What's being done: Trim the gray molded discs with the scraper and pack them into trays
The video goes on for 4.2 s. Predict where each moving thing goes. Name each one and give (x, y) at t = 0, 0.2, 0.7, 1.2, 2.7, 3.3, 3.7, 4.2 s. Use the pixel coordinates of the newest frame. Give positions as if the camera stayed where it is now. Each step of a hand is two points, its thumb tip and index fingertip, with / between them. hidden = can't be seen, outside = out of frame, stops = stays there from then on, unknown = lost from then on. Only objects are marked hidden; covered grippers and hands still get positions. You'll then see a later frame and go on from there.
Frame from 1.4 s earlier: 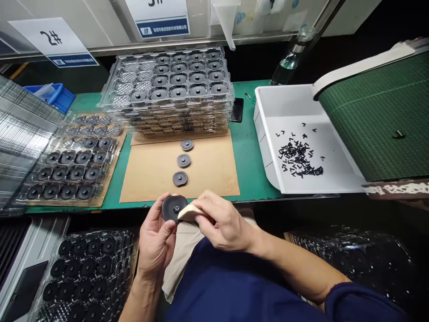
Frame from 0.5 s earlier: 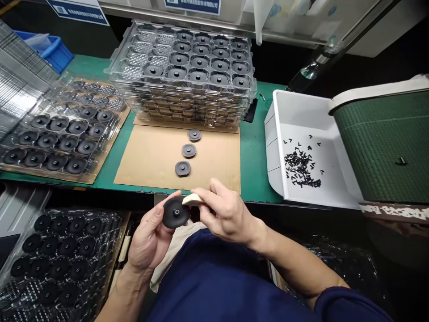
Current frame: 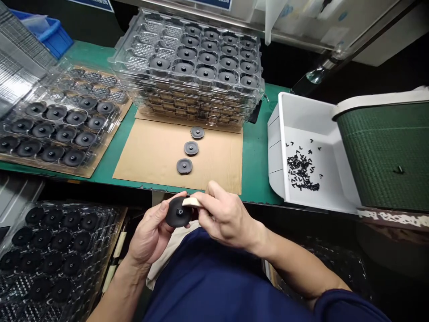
cream scraper: (192, 202) (191, 213) (189, 203) (183, 212) (174, 208) (159, 209) (163, 214) (170, 213)
gray molded disc: (179, 212) (175, 207) (179, 213) (173, 211) (158, 204) (155, 204) (147, 207) (154, 211)
left hand: (169, 200)/(184, 194) (163, 197)/(177, 190) (167, 202)/(183, 196) (161, 200)/(177, 194) (146, 207)/(152, 188) (152, 217)/(147, 188) (138, 217)/(140, 189) (138, 212)/(151, 191)
right hand: (202, 210)/(193, 209) (202, 216)/(194, 215) (197, 211)/(192, 207) (191, 217)/(190, 216) (178, 211)/(187, 217) (166, 217)/(175, 223) (172, 215)/(183, 221) (179, 215)/(187, 219)

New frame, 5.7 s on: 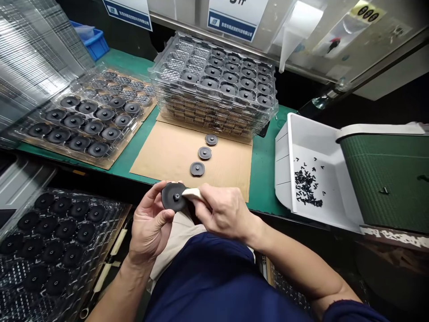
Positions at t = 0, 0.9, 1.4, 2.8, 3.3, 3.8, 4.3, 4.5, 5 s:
cream scraper: (192, 193) (215, 169) (220, 173) (220, 172) (221, 173) (221, 174) (224, 176) stops
gray molded disc: (175, 197) (182, 201) (187, 200) (185, 195) (183, 194) (180, 201) (34, 272) outside (3, 284)
left hand: (175, 208)/(164, 183) (179, 204)/(179, 183) (192, 202)/(185, 182) (181, 200)/(178, 186) (181, 198)/(173, 184) (180, 199)/(179, 187) unknown
right hand: (196, 205)/(203, 212) (215, 173)/(218, 176) (220, 176)/(223, 178) (221, 176)/(224, 177) (221, 176)/(224, 178) (221, 178)/(224, 180) (222, 181)/(230, 185) stops

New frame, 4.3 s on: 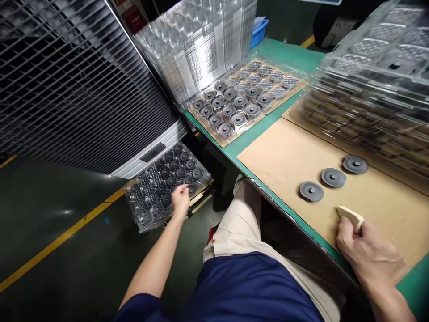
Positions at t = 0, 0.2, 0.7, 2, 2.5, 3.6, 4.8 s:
cream scraper: (351, 217) (349, 217) (351, 217) (323, 220) (340, 222) (372, 244) (345, 239)
gray molded disc: (169, 186) (150, 181) (154, 180) hidden hidden (203, 194) (203, 194)
gray molded disc: (311, 191) (311, 191) (311, 191) (295, 176) (311, 222) (312, 229) (297, 227)
right hand: (342, 221)/(357, 236) (342, 221)/(358, 235) (341, 221)/(353, 234) (327, 220)/(317, 223) (341, 223)/(321, 221) (375, 268)/(349, 256) (350, 246)/(331, 242)

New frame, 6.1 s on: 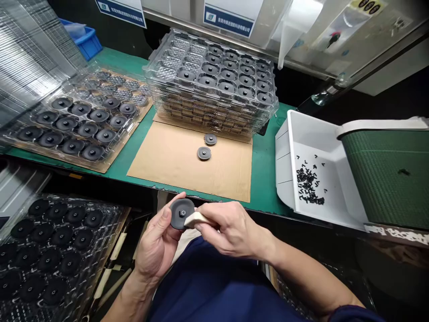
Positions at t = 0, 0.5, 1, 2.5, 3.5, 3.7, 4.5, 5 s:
cream scraper: (196, 219) (199, 211) (194, 208) (198, 201) (190, 206) (184, 221) (175, 212) (173, 213)
gray molded disc: (182, 213) (182, 213) (188, 222) (185, 215) (189, 225) (190, 230) (177, 224) (178, 224)
left hand: (171, 206)/(181, 195) (170, 203)/(185, 197) (177, 208)/(193, 203) (170, 209)/(185, 197) (181, 204)/(199, 212) (182, 203)/(195, 210) (168, 201)/(184, 200) (167, 201)/(186, 199)
right hand: (200, 216)/(204, 223) (202, 213)/(209, 219) (201, 212)/(206, 217) (201, 214)/(205, 219) (198, 212)/(194, 211) (198, 215)/(190, 214) (188, 213)/(190, 212) (184, 212)/(187, 210)

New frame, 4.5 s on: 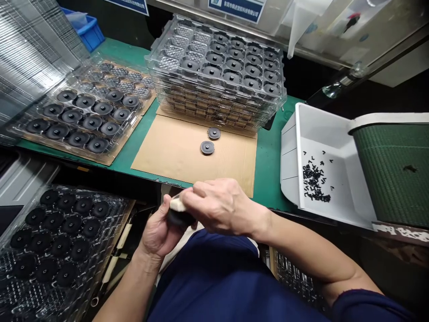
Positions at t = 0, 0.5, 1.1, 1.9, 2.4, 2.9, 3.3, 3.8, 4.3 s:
cream scraper: (178, 204) (176, 205) (173, 208) (187, 199) (190, 209) (192, 217) (195, 202) (214, 162) (228, 161)
gray molded disc: (180, 216) (181, 216) (178, 217) (171, 198) (176, 202) (177, 211) (181, 210) (189, 211) (193, 207)
left hand: (171, 193)/(187, 192) (170, 193)/(189, 192) (164, 194)/(183, 188) (172, 210)/(159, 184) (165, 208)/(169, 183) (166, 202)/(178, 188) (171, 199)/(183, 190) (177, 202)/(189, 186) (198, 197)/(202, 193)
right hand: (191, 206)/(193, 204) (187, 205)/(189, 202) (186, 204)/(184, 203) (191, 206)/(205, 213) (198, 207)/(213, 212) (199, 214)/(213, 220) (200, 211)/(213, 215) (215, 167)/(223, 173) (228, 164)/(231, 167)

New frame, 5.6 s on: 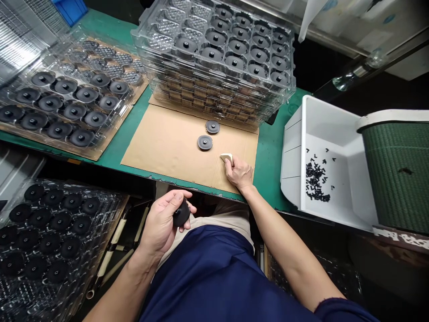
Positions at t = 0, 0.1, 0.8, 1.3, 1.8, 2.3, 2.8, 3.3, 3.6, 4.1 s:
gray molded disc: (180, 212) (180, 208) (180, 208) (182, 207) (181, 210) (186, 197) (184, 200) (186, 148) (182, 141) (195, 156)
left hand: (186, 191)/(189, 195) (184, 191)/(188, 190) (184, 190)/(187, 190) (197, 199)/(191, 188) (186, 191)/(188, 190) (191, 200)/(184, 178) (189, 191)/(188, 179) (187, 143)/(185, 139) (181, 136)/(179, 131) (186, 166)/(194, 167)

